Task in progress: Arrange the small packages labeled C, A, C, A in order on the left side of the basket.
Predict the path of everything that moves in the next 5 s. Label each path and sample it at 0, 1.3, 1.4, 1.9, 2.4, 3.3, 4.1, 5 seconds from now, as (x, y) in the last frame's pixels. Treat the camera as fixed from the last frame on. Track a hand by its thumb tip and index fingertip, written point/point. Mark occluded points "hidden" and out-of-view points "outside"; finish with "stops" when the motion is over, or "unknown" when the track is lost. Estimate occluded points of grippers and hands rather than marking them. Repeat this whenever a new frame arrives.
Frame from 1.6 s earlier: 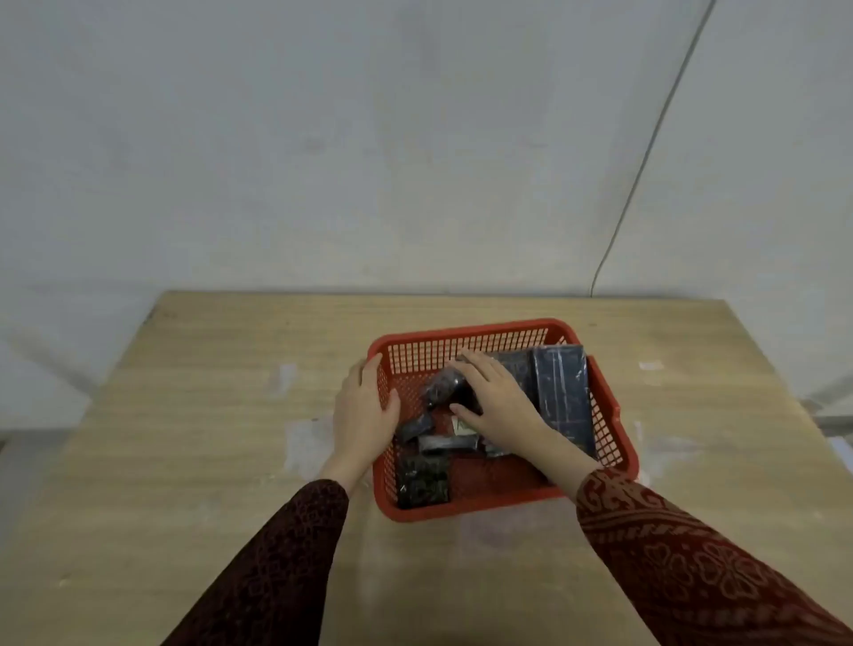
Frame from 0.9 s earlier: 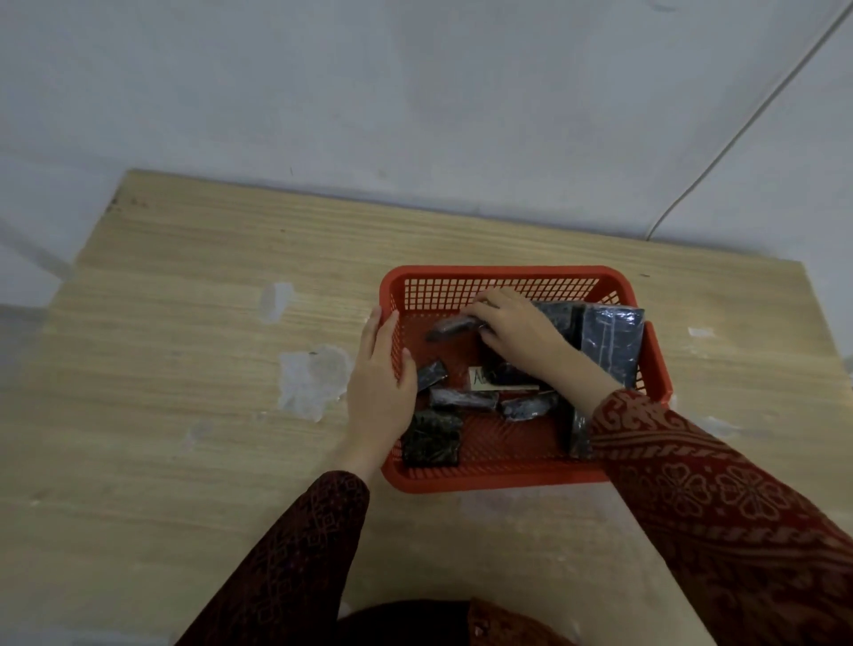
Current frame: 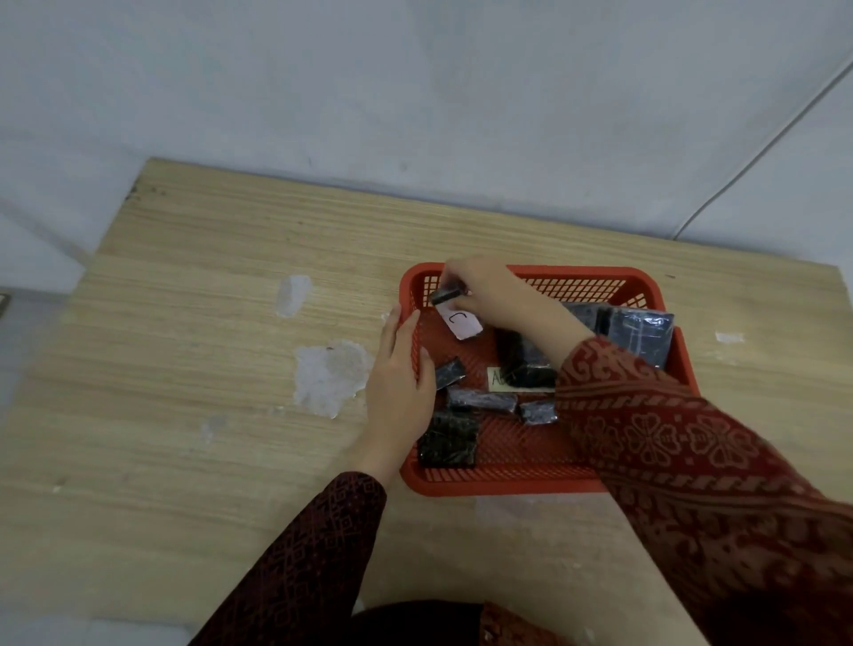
tiny black package labeled A: (449, 373) (442, 378) (448, 381) (471, 356) (449, 358) (437, 353) (445, 346) (445, 346)
chunky dark green package labeled C: (449, 440) (449, 440) (449, 440) (449, 440) (449, 440) (449, 440) (448, 437) (539, 361)
right hand: (452, 307)/(446, 290) (462, 373)/(437, 359) (466, 380)/(436, 369) (478, 353)/(466, 342) (441, 350)/(439, 329) (434, 360)/(434, 337) (443, 433)/(444, 392) (504, 385)/(521, 348)

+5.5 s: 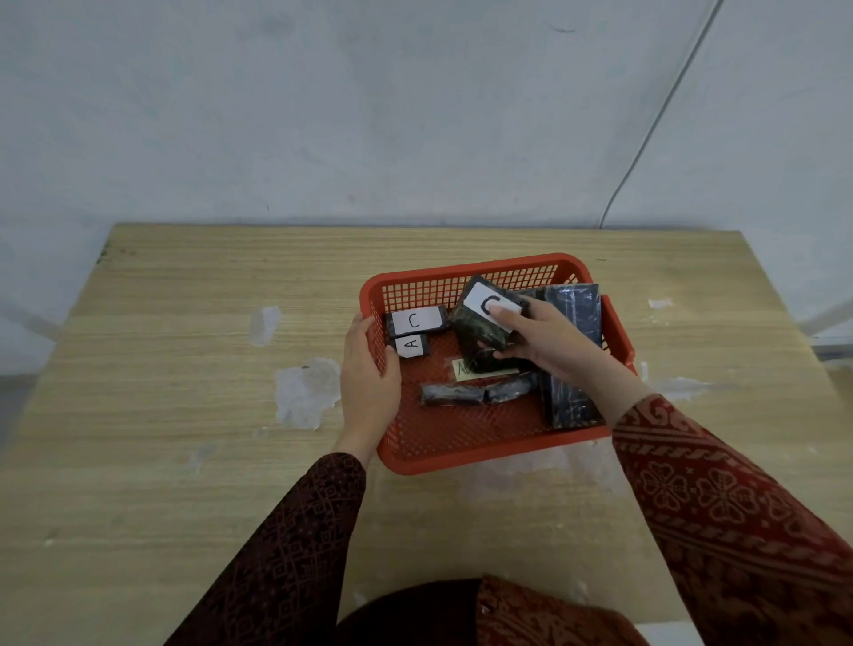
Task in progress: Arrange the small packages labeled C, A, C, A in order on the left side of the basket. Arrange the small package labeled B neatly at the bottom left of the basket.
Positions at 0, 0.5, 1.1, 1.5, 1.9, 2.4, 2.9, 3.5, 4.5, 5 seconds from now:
chunky dark green package labeled C: (488, 312) (419, 373) stops
short narrow black package labeled A: (452, 394) (452, 394) (452, 394) (437, 401) (448, 386) (461, 399) (443, 404) (425, 409) (432, 408) (432, 408)
long narrow black package labeled B: (517, 386) (517, 386) (517, 386) (517, 386) (517, 386) (517, 386) (517, 386) (517, 386) (502, 350) (479, 346)
left hand: (388, 346)/(374, 315) (387, 347)/(372, 316) (387, 347)/(373, 317) (389, 347)/(372, 316) (389, 345)/(372, 315) (388, 346)/(372, 316) (388, 345)/(372, 315) (390, 347)/(373, 318) (442, 356)/(439, 331) (438, 351)/(438, 334)
right hand: (484, 313)/(480, 311) (415, 370)/(440, 374) (448, 398)/(449, 373) (459, 410)/(448, 400) (467, 381)/(455, 381) (442, 388)/(431, 373) (470, 407)/(452, 393) (450, 412)/(437, 385) (517, 332)/(523, 310) (512, 352)/(518, 337)

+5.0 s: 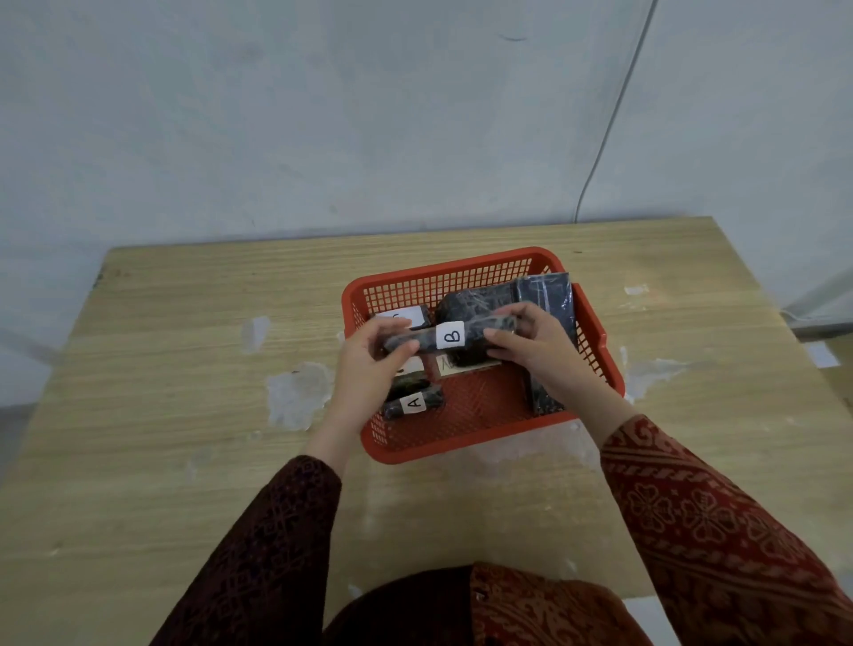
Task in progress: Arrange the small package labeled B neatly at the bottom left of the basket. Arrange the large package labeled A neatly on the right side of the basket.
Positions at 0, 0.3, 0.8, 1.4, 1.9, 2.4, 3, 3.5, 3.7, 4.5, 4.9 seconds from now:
long narrow black package labeled B: (450, 334) (450, 395) (441, 415) (462, 410) stops
large long black package labeled A: (550, 334) (550, 334) (550, 334) (548, 344) (586, 304) (696, 373) (675, 377) stops
left hand: (414, 343)/(412, 327) (426, 415)/(422, 395) (407, 422)/(414, 406) (499, 369)/(488, 361) (566, 320)/(550, 329) (685, 391)/(674, 368) (566, 353)/(567, 337) (468, 324)/(445, 315) (458, 310)/(446, 309) (464, 325)/(446, 326) (482, 327)/(438, 310)
right hand: (484, 340)/(490, 326) (479, 401)/(482, 388) (468, 414)/(474, 396) (538, 304)/(554, 263) (609, 268)/(620, 246) (705, 348)/(713, 337) (602, 317)/(602, 286) (523, 337)/(544, 283) (538, 325)/(537, 267) (524, 318)/(539, 264) (524, 350)/(516, 293)

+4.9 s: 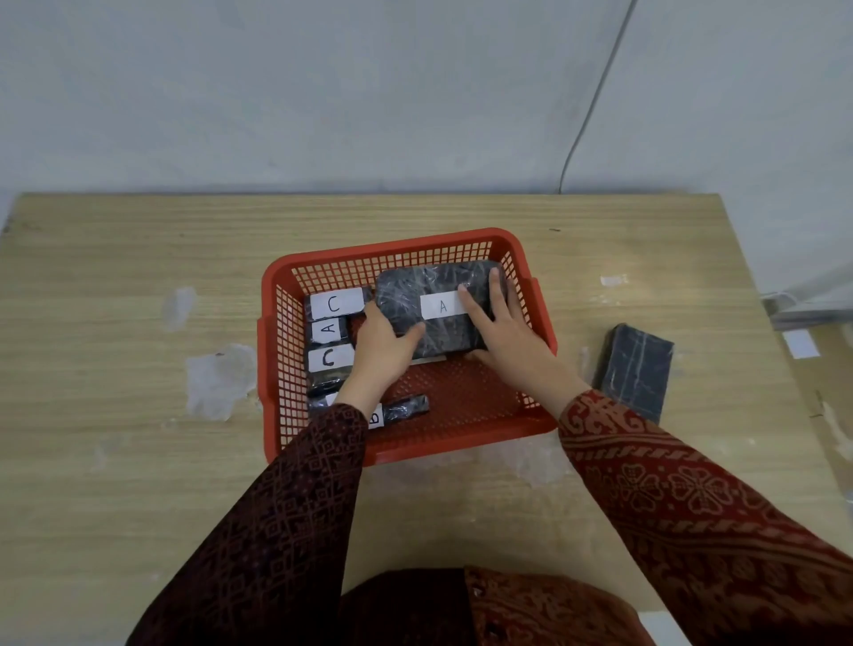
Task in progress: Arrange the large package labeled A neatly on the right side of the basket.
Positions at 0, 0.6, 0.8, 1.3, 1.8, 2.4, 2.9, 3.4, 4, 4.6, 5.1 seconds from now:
large long black package labeled A: (632, 382) (632, 382) (632, 382) (637, 401) (647, 405) (597, 368) (522, 345) (507, 367) (453, 374) (452, 368) (443, 367)
left hand: (423, 322)/(378, 296) (435, 335)/(388, 293) (461, 338)/(441, 312) (645, 469)/(638, 434) (630, 474)/(626, 417) (560, 339)/(544, 339) (529, 389)/(496, 336) (435, 380)/(427, 363) (410, 380)/(376, 354) (421, 405)/(389, 348) (397, 404)/(376, 391)
right hand: (470, 349)/(467, 284) (489, 365)/(475, 336) (594, 375)/(579, 353) (640, 387)/(652, 344) (676, 364)/(685, 343) (666, 353)/(645, 354) (555, 382)/(548, 365) (570, 342)/(581, 336) (499, 404)/(505, 350) (510, 393)/(500, 356) (503, 394)/(503, 364)

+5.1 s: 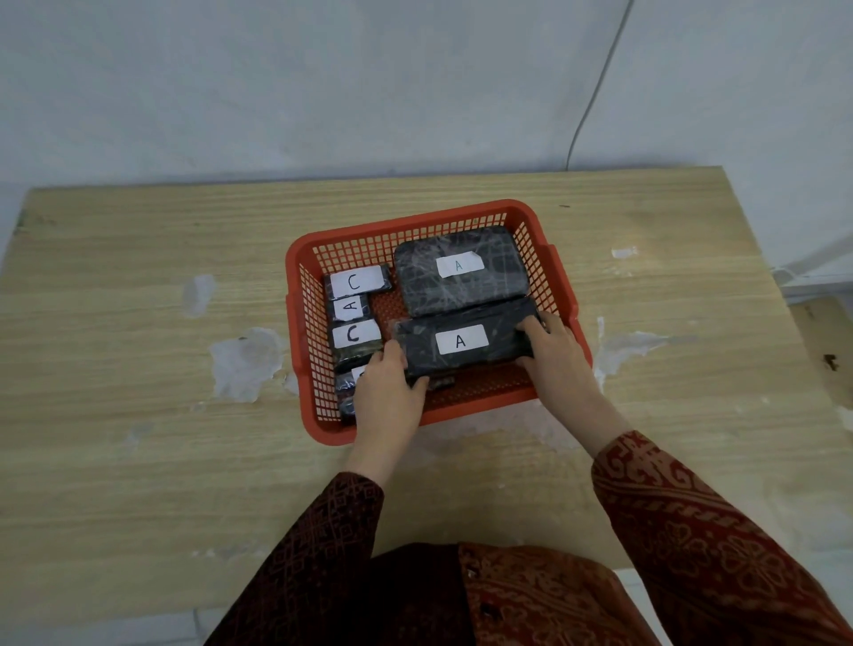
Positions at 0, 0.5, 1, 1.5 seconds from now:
left hand: (424, 375)/(403, 364) (420, 373)/(403, 363) (424, 374)/(405, 331) (419, 375)/(410, 335)
right hand: (525, 362)/(524, 334) (527, 363)/(524, 335) (521, 365)/(523, 339) (490, 369)/(508, 351)

